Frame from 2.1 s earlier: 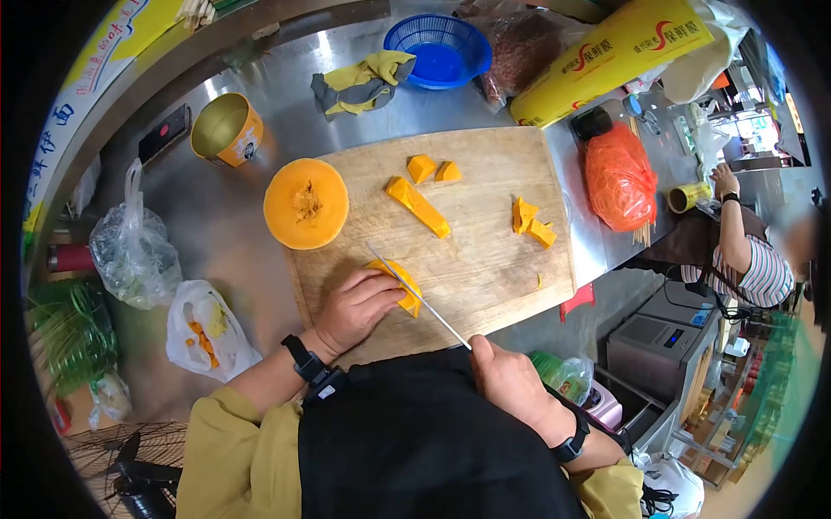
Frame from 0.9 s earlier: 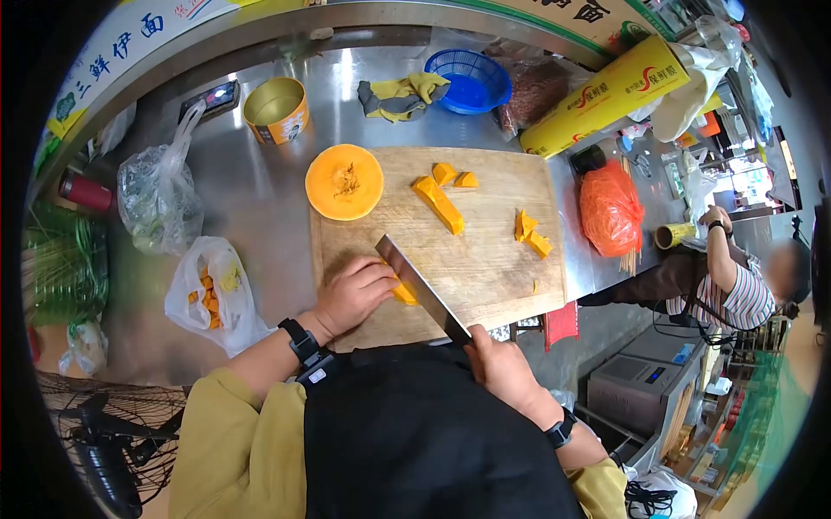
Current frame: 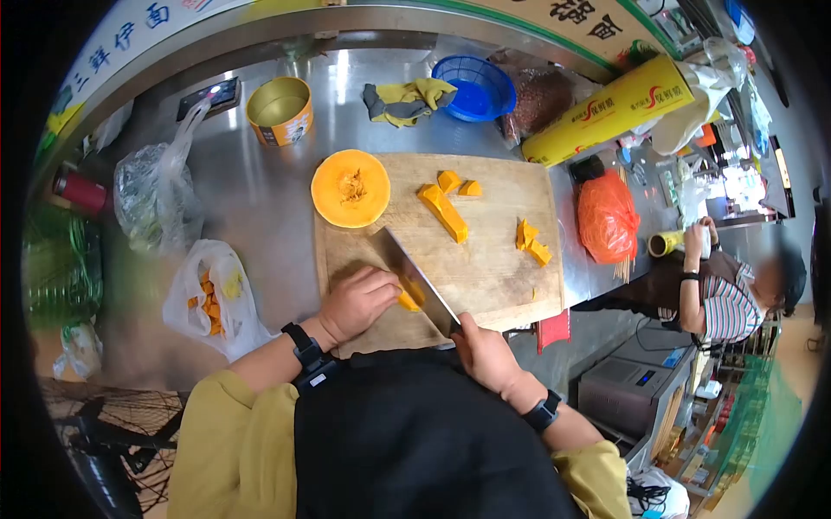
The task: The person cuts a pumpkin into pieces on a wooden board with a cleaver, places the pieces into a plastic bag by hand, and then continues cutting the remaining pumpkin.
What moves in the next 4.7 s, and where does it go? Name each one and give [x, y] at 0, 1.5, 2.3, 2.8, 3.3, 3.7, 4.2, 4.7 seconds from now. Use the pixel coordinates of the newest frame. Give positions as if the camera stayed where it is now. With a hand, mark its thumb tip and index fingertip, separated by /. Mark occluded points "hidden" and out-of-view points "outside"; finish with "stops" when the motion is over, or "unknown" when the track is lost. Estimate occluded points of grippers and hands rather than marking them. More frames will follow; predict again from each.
steel cleaver with wooden handle: [419, 283] [521, 298] [456, 293] [469, 291] [471, 290] [455, 289] [431, 284] [432, 274]
pumpkin slab, sliced and diced: [406, 297] [417, 296] [406, 278] [401, 279] [394, 284] [398, 287] stops
left hand: [394, 300]/[395, 292] [406, 308]/[432, 270] [402, 305]/[398, 267] [393, 277]/[395, 259] [380, 295]/[375, 267] [396, 312]/[394, 268] [401, 308]/[400, 286] [400, 308]/[399, 288]
right hand: [456, 340]/[461, 327] [524, 351]/[523, 334] [484, 347]/[492, 336] [489, 347]/[497, 334] [491, 345]/[501, 335] [485, 343]/[492, 332] [473, 342]/[478, 328] [470, 334]/[475, 320]

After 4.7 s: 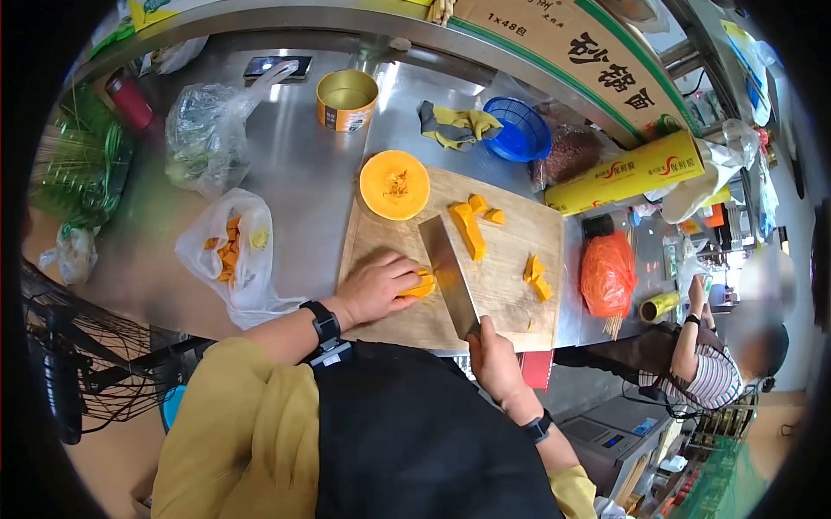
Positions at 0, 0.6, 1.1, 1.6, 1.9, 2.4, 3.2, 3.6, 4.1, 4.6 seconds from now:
steel cleaver with wooden handle: [449, 278] [439, 278] [434, 276] [426, 272] [428, 287] [423, 270] [404, 285] [402, 269] [395, 268] [392, 267]
pumpkin slab, sliced and diced: [419, 284] [417, 285] [414, 287] [407, 289] [403, 290] [401, 289] [391, 291] [390, 292] [389, 297] [422, 272]
left hand: [413, 302]/[417, 283] [413, 300]/[415, 283] [413, 300]/[414, 281] [411, 302]/[410, 281] [401, 303]/[403, 285] [397, 301]/[397, 285] [388, 306]/[385, 290] [390, 308]/[383, 293] [388, 310]/[382, 296] [385, 309]/[377, 299]
right hand: [470, 341]/[478, 328] [465, 340]/[472, 331] [462, 340]/[468, 329] [451, 331]/[460, 318] [458, 347]/[466, 335] [450, 332]/[459, 322] [443, 341]/[450, 329] [432, 329]/[440, 318] [428, 328]/[434, 312] [427, 330]/[432, 313]

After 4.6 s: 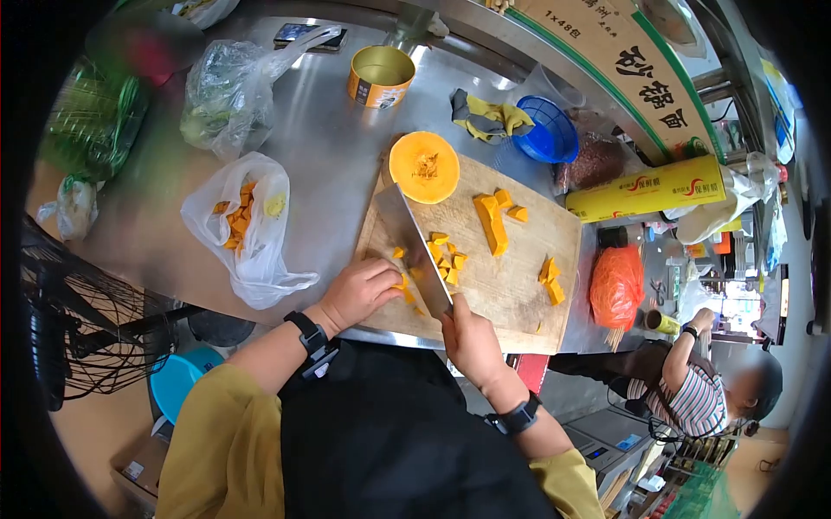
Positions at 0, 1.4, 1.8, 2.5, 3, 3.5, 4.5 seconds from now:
steel cleaver with wooden handle: [414, 252] [417, 257] [469, 259] [478, 269] [453, 278] [495, 262] [476, 312]
pumpkin slab, sliced and diced: [443, 259] [443, 259] hidden hidden [486, 290] [434, 273] [449, 271]
left hand: [401, 295]/[395, 284] [404, 287]/[404, 279] [442, 284]/[451, 272] [432, 245]/[461, 262] [451, 254]/[487, 269] [442, 250]/[458, 260] [458, 278]/[462, 237]
right hand: [443, 321]/[451, 305] [443, 321]/[452, 305] [462, 317]/[466, 304] [478, 341]/[479, 318] [464, 348]/[463, 320] [485, 316]/[484, 304] [468, 360]/[470, 346]

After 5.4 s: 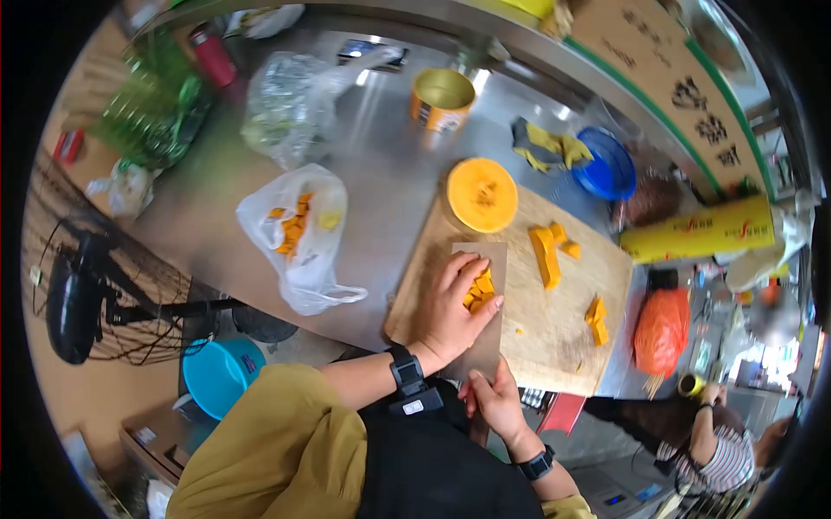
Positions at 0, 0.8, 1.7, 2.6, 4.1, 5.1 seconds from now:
steel cleaver with wooden handle: [478, 318] [319, 271] [356, 227] [629, 267] [653, 302] [551, 368]
pumpkin slab, sliced and diced: [479, 291] [303, 218] [263, 216] hidden hidden hidden
white plastic bag: [297, 235] [297, 235] [297, 235] [297, 235] [312, 205] [358, 216]
left hand: [493, 295]/[482, 259] [326, 215]/[313, 205] [296, 195]/[301, 176] [359, 136]/[359, 133] [298, 189]/[283, 159] [545, 256]/[562, 247]
right hand: [470, 370]/[472, 353] [331, 295]/[331, 288] [394, 278]/[388, 266] [632, 344]/[627, 315] [645, 356]/[641, 335] [568, 419]/[574, 410]

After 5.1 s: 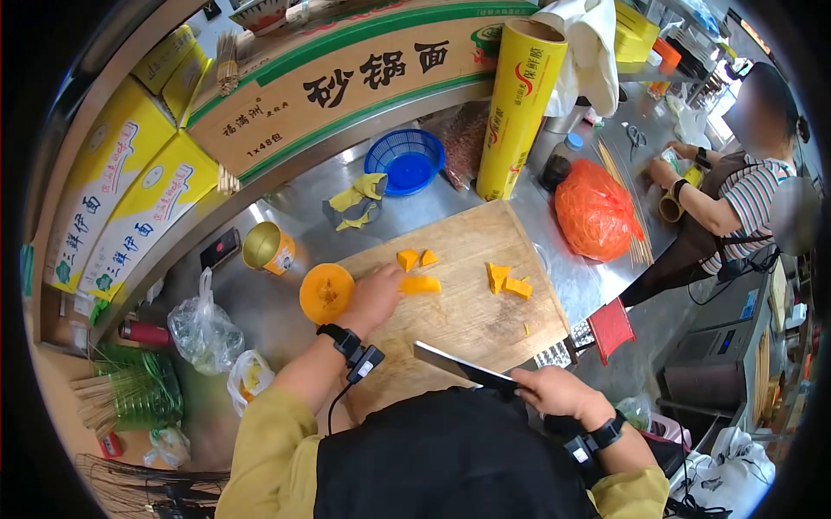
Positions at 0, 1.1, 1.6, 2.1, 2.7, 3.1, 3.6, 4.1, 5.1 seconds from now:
steel cleaver with wooden handle: [465, 367] [453, 315] [446, 312] [442, 313] [434, 316] [439, 297] [481, 305] [474, 331] [435, 363]
long pumpkin wedge: [415, 285] [399, 324] [409, 330] [416, 332] [416, 332] [412, 336] [411, 351] [410, 363] [410, 359]
left hand: [396, 293]/[404, 273] [395, 348]/[390, 316] [406, 356]/[404, 324] [418, 361]/[413, 323] [419, 360]/[414, 323] [398, 351]/[400, 321] [400, 354]/[417, 330] [391, 364]/[400, 348] [410, 372]/[406, 350]
right hand: [520, 391]/[521, 380] [493, 358]/[496, 354] [484, 358]/[490, 352] [477, 360]/[485, 354] [469, 359]/[473, 346] [471, 347]/[475, 332] [505, 363]/[509, 349] [501, 385]/[508, 373] [483, 405]/[485, 397]

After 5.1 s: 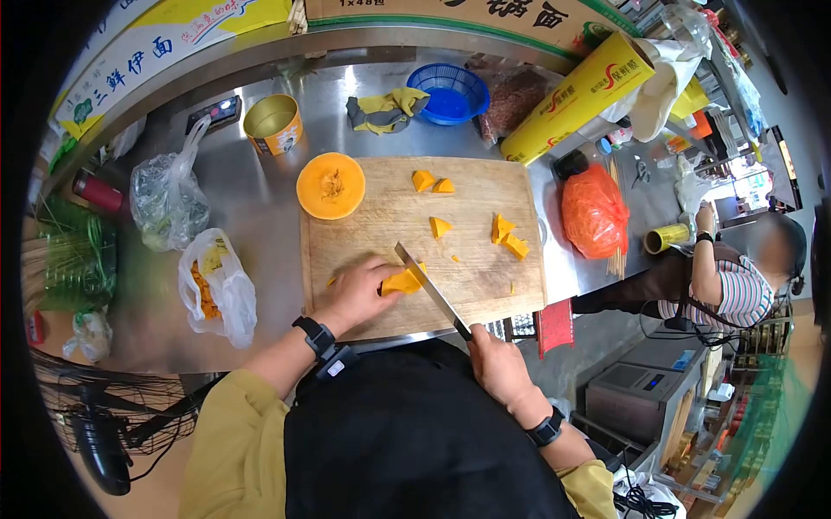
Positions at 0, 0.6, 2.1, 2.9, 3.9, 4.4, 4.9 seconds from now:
steel cleaver with wooden handle: [432, 291] [430, 292] [523, 276] [495, 284] [440, 281] [452, 286] [438, 295]
small triangular pumpkin chunk: [440, 227] [440, 227] [447, 221] [427, 193] stops
small triangular pumpkin chunk: hidden [418, 272] [432, 240] [442, 211] stops
left hand: [399, 294]/[401, 269] [397, 296]/[398, 274] [432, 240]/[446, 227] [399, 301]/[409, 276] [399, 284]/[391, 273] [395, 265]/[393, 274] [404, 287]/[405, 274]
right hand: [472, 347]/[476, 339] [482, 353]/[478, 339] [522, 324]/[522, 309] [509, 334]/[515, 325] [472, 335]/[479, 326] [479, 342]/[486, 332] [484, 341]/[483, 329]

